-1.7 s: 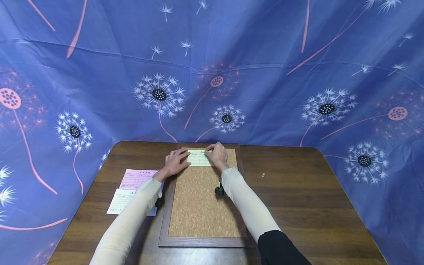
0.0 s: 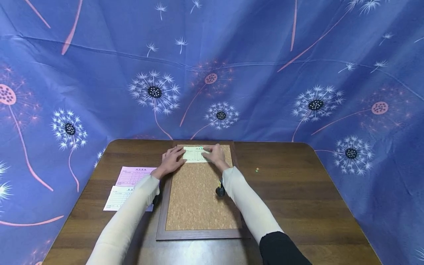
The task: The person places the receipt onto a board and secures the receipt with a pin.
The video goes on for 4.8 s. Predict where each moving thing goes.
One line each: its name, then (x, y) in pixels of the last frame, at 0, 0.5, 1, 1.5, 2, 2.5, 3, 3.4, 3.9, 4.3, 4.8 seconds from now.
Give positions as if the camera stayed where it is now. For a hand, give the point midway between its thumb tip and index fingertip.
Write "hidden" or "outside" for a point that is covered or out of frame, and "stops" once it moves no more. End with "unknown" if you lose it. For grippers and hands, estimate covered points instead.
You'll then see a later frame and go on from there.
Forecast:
left hand: (188, 155) (184, 164) (178, 170) (153, 175) (123, 178) (125, 176) (127, 174) (128, 175) (126, 177) (123, 173) (121, 175)
right hand: (206, 151) (213, 162) (220, 174) (234, 186) stops

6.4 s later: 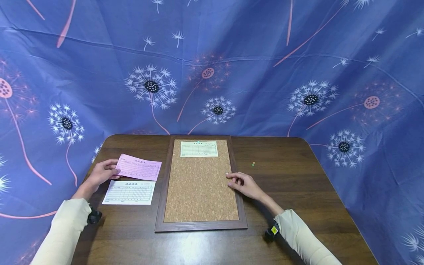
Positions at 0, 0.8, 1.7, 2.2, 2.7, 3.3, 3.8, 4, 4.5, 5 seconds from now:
pink receipt: (138, 168) (152, 156) (179, 158) (187, 162) (192, 166) (197, 170) stops
left hand: (121, 168) (134, 154) (160, 153) (169, 157) (177, 162) (184, 168) stops
right hand: (232, 182) (232, 180) (213, 175) (212, 163) (215, 165) (217, 168) (219, 168) (220, 168) (221, 171) (221, 172)

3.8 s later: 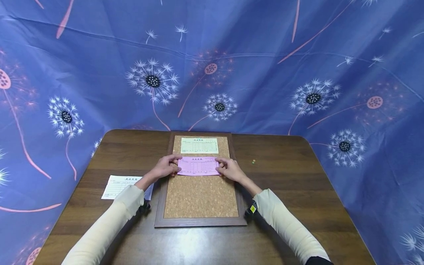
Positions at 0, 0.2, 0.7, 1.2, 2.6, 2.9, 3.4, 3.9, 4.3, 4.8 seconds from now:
right hand: (220, 165) (220, 166) (222, 168) (221, 169) (238, 166) (251, 161) (260, 161) (261, 164) (262, 166) (259, 168)

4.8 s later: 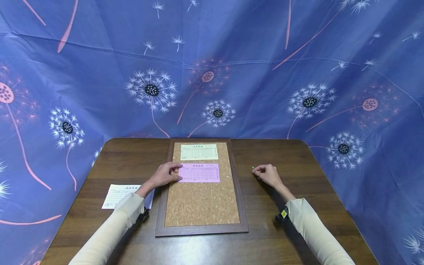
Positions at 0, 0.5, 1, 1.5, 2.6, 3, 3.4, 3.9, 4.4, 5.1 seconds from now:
orange push pin: (252, 172) (254, 172) (256, 173) (259, 175) (246, 168) (237, 168) (227, 167) (210, 165) (202, 165) (199, 164)
right hand: (259, 173) (260, 173) (262, 174) (265, 177) (252, 169) (243, 170) (231, 169) (213, 167) (205, 167) (202, 165)

